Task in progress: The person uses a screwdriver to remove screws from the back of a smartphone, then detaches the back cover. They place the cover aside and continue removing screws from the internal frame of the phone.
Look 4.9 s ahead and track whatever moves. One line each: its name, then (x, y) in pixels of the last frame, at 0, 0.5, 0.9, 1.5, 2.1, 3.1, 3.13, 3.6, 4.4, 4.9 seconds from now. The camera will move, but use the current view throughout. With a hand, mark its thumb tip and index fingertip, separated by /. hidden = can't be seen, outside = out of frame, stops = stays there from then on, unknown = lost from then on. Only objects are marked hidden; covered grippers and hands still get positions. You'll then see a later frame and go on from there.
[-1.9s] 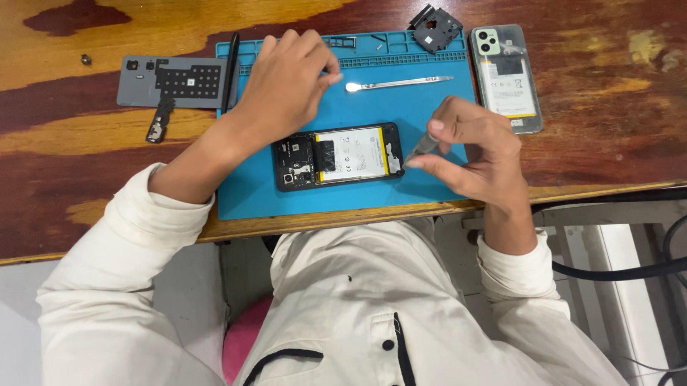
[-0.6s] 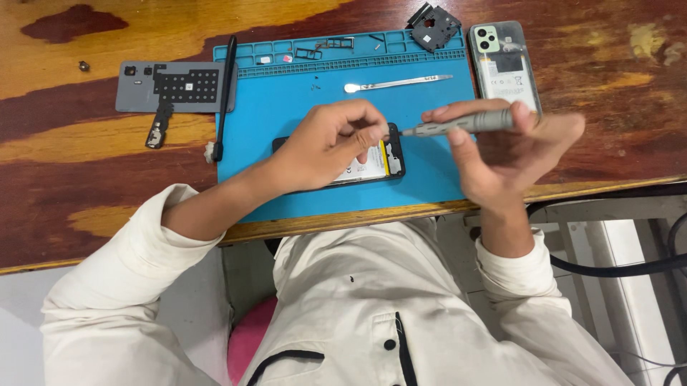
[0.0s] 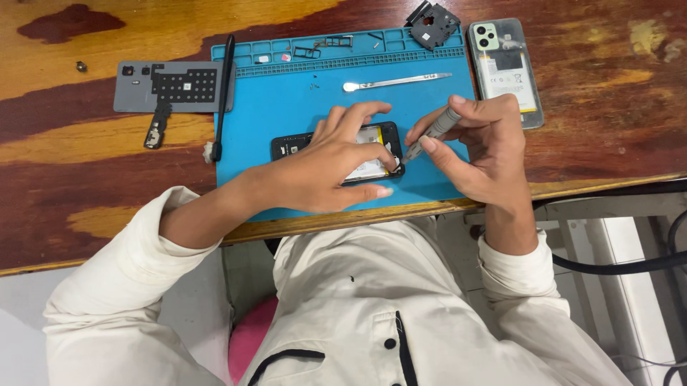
gray precision screwdriver: (434, 131) (421, 148) (417, 155) (413, 155) (412, 155) (455, 124) (456, 123) (440, 122) (424, 121) (424, 132)
left hand: (384, 198)/(391, 174) (380, 185)/(387, 172) (297, 61)/(295, 58) (317, 91)/(309, 86) (361, 99)/(356, 113) (380, 130)/(382, 135) (382, 137)/(385, 137) (388, 181)/(397, 153) (373, 159)/(388, 124) (303, 80)/(308, 71)
right hand: (426, 139)/(456, 106) (421, 163)/(435, 128) (441, 178)/(436, 142) (416, 184)/(423, 137) (401, 169)/(418, 138) (441, 125)/(504, 115) (443, 123)/(504, 110) (430, 122)/(468, 96) (416, 133)/(439, 92) (430, 142)/(436, 113)

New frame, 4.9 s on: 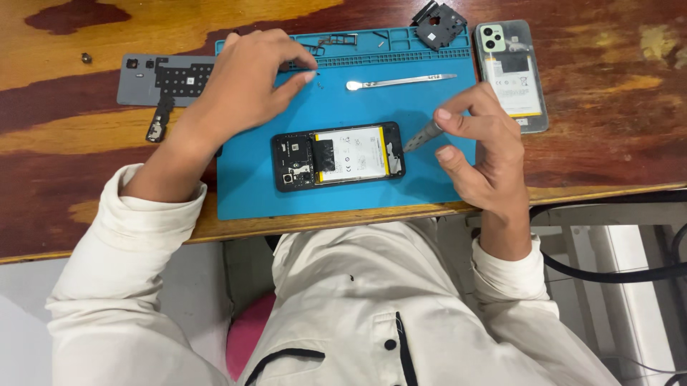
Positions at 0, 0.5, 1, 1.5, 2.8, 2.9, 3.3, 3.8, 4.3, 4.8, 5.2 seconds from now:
gray precision screwdriver: (425, 134) (424, 135) (423, 145) (424, 141) (335, 126) (335, 127) (335, 126) (335, 125) (334, 126) (340, 122) (345, 127)
left hand: (306, 78)/(311, 68) (328, 90)/(322, 82) (298, 20)/(285, 28) (273, 43)/(281, 65) (296, 70)/(296, 101) (298, 69)/(297, 102) (295, 70)/(294, 100) (298, 71)/(297, 103) (299, 70)/(300, 104) (305, 77)/(301, 106) (297, 172)/(305, 168)
right hand: (430, 144)/(437, 114) (424, 150)/(437, 116) (415, 148)/(438, 124) (411, 149)/(434, 123) (353, 131)/(368, 136) (353, 130)/(368, 138) (349, 129)/(362, 140) (351, 129)/(366, 142) (348, 126)/(360, 132) (354, 124)/(374, 125) (344, 131)/(372, 91)

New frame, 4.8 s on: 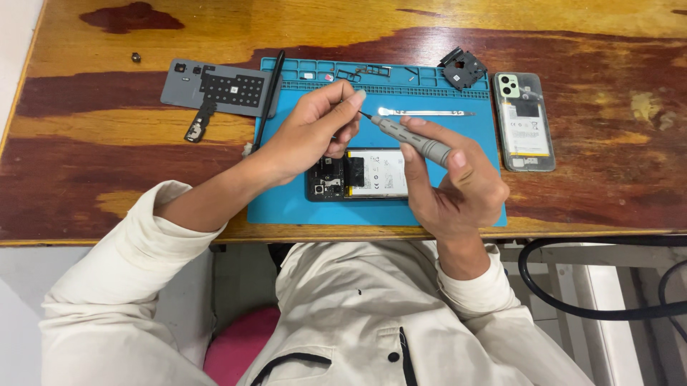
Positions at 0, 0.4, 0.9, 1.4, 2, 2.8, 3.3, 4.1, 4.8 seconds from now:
gray precision screwdriver: (409, 138) (399, 145) (377, 155) (377, 151) (372, 158) (362, 171) (355, 178) stops
left hand: (359, 98)/(350, 123) (343, 181)/(346, 179) (338, 205)/(344, 189) (339, 206)/(345, 190) (327, 205)/(343, 185) (328, 209)/(347, 192) (326, 203)/(343, 191) (325, 108)/(329, 90) (356, 110)/(352, 103)
right hand: (409, 143)/(458, 141) (394, 148)/(433, 116) (368, 162)/(387, 125) (367, 164)/(384, 129) (366, 163)/(383, 127) (360, 185)/(364, 154) (364, 184)/(359, 158) (367, 215)/(369, 166) (361, 186)/(362, 154)

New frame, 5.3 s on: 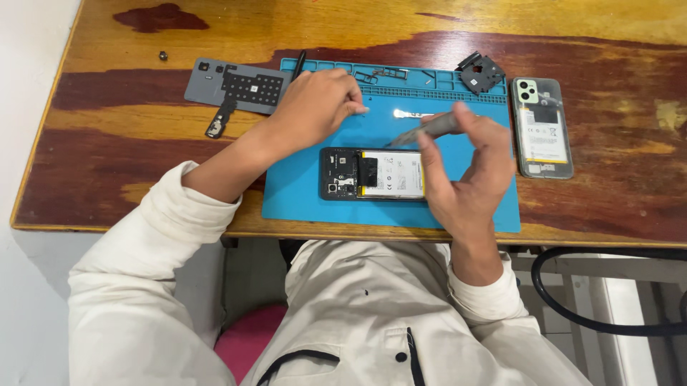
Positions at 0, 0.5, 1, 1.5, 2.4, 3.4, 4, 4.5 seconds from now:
gray precision screwdriver: (425, 131) (447, 124) (442, 125) (440, 125) (391, 138) (374, 140) (364, 140) (366, 144)
left hand: (366, 108)/(353, 103) (375, 105)/(375, 120) (377, 107)/(378, 120) (378, 111)/(380, 123) (346, 159)/(360, 152) (340, 116)/(352, 105) (353, 123)/(364, 104) (367, 99)/(356, 96)
right hand: (419, 135)/(457, 107) (445, 133)/(496, 128) (439, 135)/(491, 132) (435, 134)/(483, 126) (388, 147)/(404, 119) (383, 154)/(381, 124) (358, 190)/(361, 119) (366, 169)/(368, 131)

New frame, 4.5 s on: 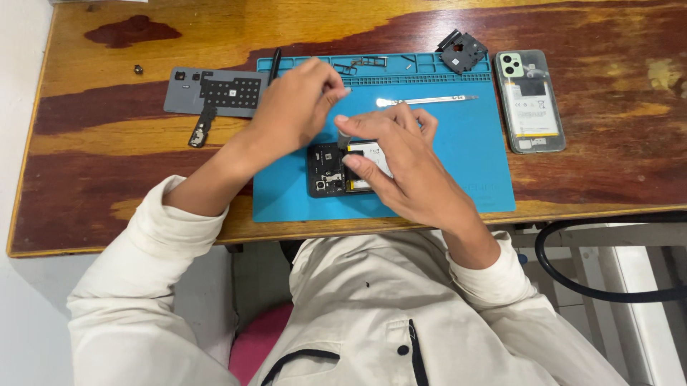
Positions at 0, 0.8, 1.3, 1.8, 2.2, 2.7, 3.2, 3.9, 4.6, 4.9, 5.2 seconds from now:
gray precision screwdriver: (343, 138) (403, 115) (402, 115) (384, 124) (324, 130) (299, 137) hidden hidden (341, 127) (421, 92) (425, 92)
left hand: (344, 91)/(334, 89) (340, 77)/(334, 100) (345, 82)/(335, 107) (328, 119)/(326, 124) (290, 157)/(309, 144) (286, 136)/(303, 123) (336, 112)/(339, 89) (350, 95)/(348, 85) (335, 91)/(325, 89) (337, 97)/(323, 93) (331, 86)/(326, 87)
right hand: (347, 164)/(343, 125) (399, 125)/(445, 119) (398, 124)/(443, 115) (385, 132)/(428, 124) (324, 139)/(330, 119) (302, 166)/(292, 124) (296, 161)/(292, 109) (315, 152)/(312, 111) (336, 132)/(357, 100) (417, 95)/(455, 81) (422, 95)/(468, 74)

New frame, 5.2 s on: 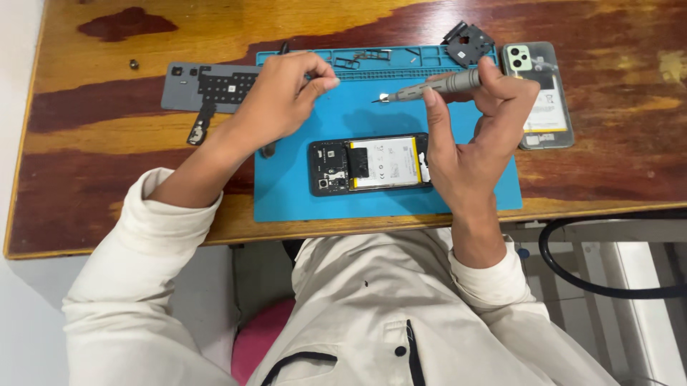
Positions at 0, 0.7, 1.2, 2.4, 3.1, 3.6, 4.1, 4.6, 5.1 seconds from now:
gray precision screwdriver: (434, 88) (441, 108) (424, 112) (364, 141) (332, 165) (322, 169) (316, 173) (315, 181) hidden
left hand: (334, 81)/(328, 82) (353, 72)/(348, 95) (352, 71)/(351, 91) (322, 185)/(337, 167) (299, 199)/(317, 186) (295, 193)/(315, 184) (298, 168)/(315, 164) (317, 91)/(319, 78) (337, 94)/(328, 88)
right hand: (430, 91)/(480, 69) (440, 117)/(506, 109) (418, 122)/(483, 112) (365, 147)/(379, 116) (333, 179)/(337, 145) (327, 182)/(324, 156) (314, 191)/(311, 154) (309, 208)/(306, 163) (309, 200)/(310, 161)

